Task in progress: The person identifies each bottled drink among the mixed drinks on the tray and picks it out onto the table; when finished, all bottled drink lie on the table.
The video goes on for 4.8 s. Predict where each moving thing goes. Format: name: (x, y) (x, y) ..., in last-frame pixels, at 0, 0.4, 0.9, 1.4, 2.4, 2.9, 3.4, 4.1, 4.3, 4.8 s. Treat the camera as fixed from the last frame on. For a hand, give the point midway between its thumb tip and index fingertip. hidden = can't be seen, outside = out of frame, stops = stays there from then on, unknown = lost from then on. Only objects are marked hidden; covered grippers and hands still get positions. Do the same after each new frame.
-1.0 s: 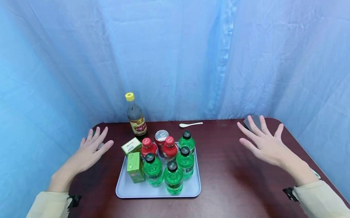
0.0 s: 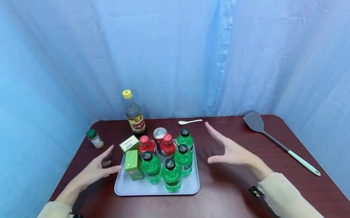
green soda bottle with black cap: (185, 140) (185, 140) (185, 140) (185, 141) (185, 141) (190, 139) (207, 129) (218, 130) stops
left hand: (121, 154) (123, 160) (126, 165) stops
right hand: (210, 141) (198, 136) (190, 138) (188, 142) (188, 142) (194, 137) (212, 126) (222, 126) stops

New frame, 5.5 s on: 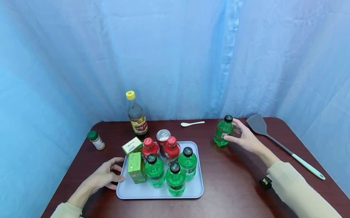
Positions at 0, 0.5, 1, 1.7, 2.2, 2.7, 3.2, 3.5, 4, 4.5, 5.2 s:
green soda bottle with black cap: (188, 163) (188, 163) (188, 163) (188, 163) (188, 163) (188, 164) (187, 163) (187, 163) (190, 163) (210, 152) (241, 138)
right hand: (228, 127) (233, 123) (225, 129) (200, 155) (192, 158) (190, 159) (190, 160) (189, 160) (193, 160) (212, 149) (244, 136)

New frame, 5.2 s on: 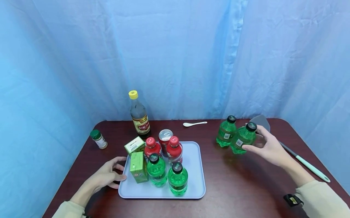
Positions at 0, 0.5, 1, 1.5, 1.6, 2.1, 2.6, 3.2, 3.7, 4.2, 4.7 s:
green soda bottle with black cap: (244, 139) (252, 135) (253, 135) (251, 133) stops
right hand: (247, 137) (255, 131) (255, 130) (254, 128) (255, 128) (254, 128) (260, 123) (224, 142) (195, 165) (182, 174) (176, 178)

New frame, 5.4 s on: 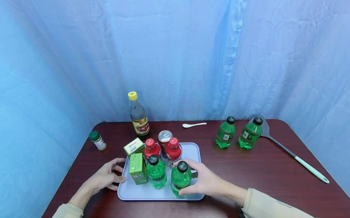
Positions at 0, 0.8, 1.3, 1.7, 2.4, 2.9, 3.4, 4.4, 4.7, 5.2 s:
green soda bottle with black cap: (181, 179) (211, 155) (225, 150) (228, 149) (230, 150) stops
right hand: (179, 176) (211, 152) (225, 146) (229, 146) (230, 146) (231, 145) (235, 135) (200, 142) (188, 148) (179, 151)

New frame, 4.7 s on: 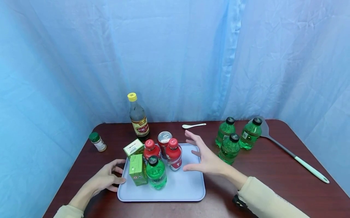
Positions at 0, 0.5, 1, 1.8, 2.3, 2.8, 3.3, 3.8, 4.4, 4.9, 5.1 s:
red drink bottle with red cap: (174, 154) (174, 154) (174, 154) (174, 153) (174, 154) (180, 150) (188, 147) (205, 141) (242, 135) (258, 143) (257, 145)
right hand: (187, 149) (179, 152) (176, 152) (175, 152) (176, 153) (182, 149) (190, 146) (207, 139) (245, 132) (261, 141) (260, 143)

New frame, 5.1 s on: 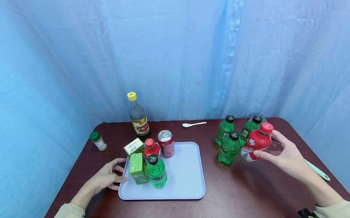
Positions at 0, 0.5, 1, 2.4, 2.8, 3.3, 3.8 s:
red drink bottle with red cap: (256, 143) (253, 147) (252, 150) stops
right hand: (260, 141) (255, 145) (255, 147) (262, 132) (249, 130) (219, 138) (189, 144)

